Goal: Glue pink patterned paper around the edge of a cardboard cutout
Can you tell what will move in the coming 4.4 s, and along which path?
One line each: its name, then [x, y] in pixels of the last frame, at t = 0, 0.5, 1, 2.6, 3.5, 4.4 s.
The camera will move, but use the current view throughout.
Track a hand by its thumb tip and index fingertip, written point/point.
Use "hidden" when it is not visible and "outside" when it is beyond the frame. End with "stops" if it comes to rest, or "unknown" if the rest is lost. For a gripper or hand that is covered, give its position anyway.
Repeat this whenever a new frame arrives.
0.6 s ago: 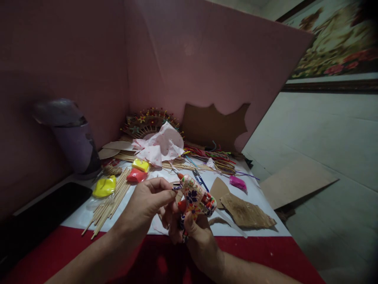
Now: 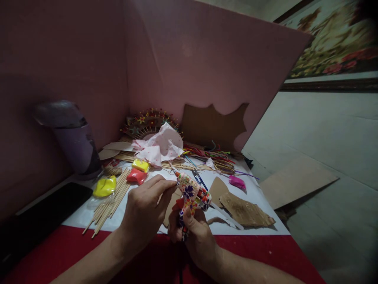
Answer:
left hand: [173, 188]/[178, 187] [158, 174]/[161, 181] [170, 179]/[167, 182] [185, 176]/[190, 197] [184, 177]/[191, 196] [190, 187]/[193, 191]
right hand: [186, 204]/[174, 223] [188, 203]/[176, 209] [191, 201]/[177, 206] [175, 210]/[168, 204] [175, 211]/[166, 222] [183, 204]/[176, 193]

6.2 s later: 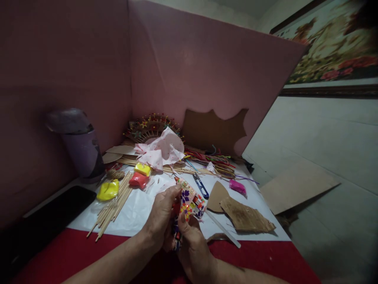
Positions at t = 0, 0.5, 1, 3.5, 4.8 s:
right hand: [183, 212]/[173, 213] [184, 213]/[176, 204] [186, 210]/[175, 216] [178, 220]/[172, 212] [185, 211]/[176, 215]

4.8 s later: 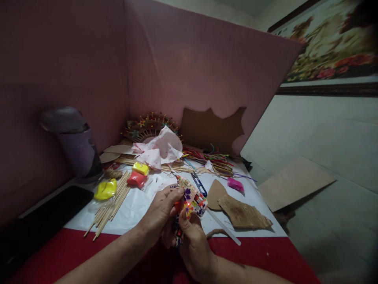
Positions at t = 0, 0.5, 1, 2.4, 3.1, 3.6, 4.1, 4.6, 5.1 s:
left hand: [188, 188]/[191, 203] [187, 188]/[192, 198] [186, 190]/[191, 193] [184, 187]/[185, 208] [185, 190]/[190, 205] [185, 187]/[189, 210] [185, 183]/[190, 200] stops
right hand: [183, 209]/[174, 213] [186, 205]/[175, 218] [190, 202]/[176, 219] [184, 208]/[172, 220] [180, 210]/[169, 225] [180, 214]/[170, 225] [179, 215]/[169, 219] [177, 215]/[168, 215] unknown

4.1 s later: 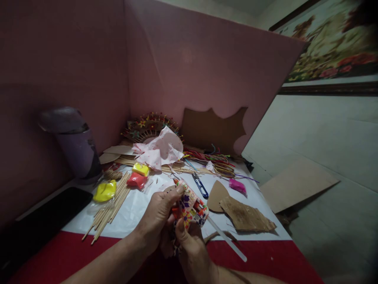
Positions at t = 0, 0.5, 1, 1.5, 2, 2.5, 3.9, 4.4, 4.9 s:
left hand: [186, 184]/[191, 203] [189, 191]/[192, 206] [184, 185]/[191, 204] [187, 188]/[192, 202] [192, 193]/[193, 205] [191, 193]/[194, 207] [181, 187]/[187, 202] [191, 196]/[192, 208] [181, 186]/[186, 202]

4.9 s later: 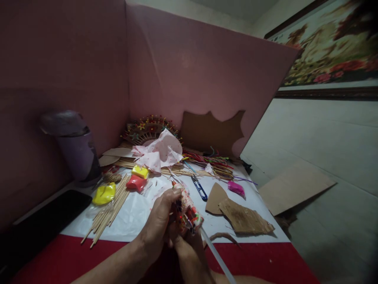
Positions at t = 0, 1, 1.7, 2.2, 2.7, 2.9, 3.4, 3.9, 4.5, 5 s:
floral patterned hot glue gun: [185, 211] [185, 211] [188, 209] [195, 203] [189, 207] [188, 207] [183, 208] [184, 208] [179, 217] [185, 208]
left hand: [181, 188]/[186, 204] [182, 185]/[187, 209] [196, 199]/[194, 205] [178, 189]/[176, 195] [171, 192]/[175, 191] [171, 193]/[176, 194] [169, 190]/[171, 193] [168, 190]/[175, 191] [157, 185]/[163, 187] [157, 190]/[161, 203]

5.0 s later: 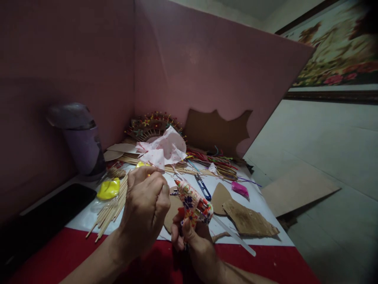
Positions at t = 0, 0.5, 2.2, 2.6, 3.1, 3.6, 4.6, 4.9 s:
floral patterned hot glue gun: [191, 207] [191, 208] [207, 192] [208, 191] [192, 178] [198, 192] [204, 205] [204, 204]
left hand: [165, 188]/[169, 201] [174, 190]/[185, 193] outside [205, 196]/[199, 195] [202, 190]/[198, 186] [198, 196]/[195, 204] [208, 210]/[199, 222] [205, 208]/[197, 221]
right hand: [186, 216]/[174, 221] [183, 221]/[173, 223] [204, 199]/[191, 202] [211, 198]/[194, 197] [198, 211]/[194, 187] [216, 179]/[204, 185] [209, 186]/[210, 198] [213, 185]/[213, 197]

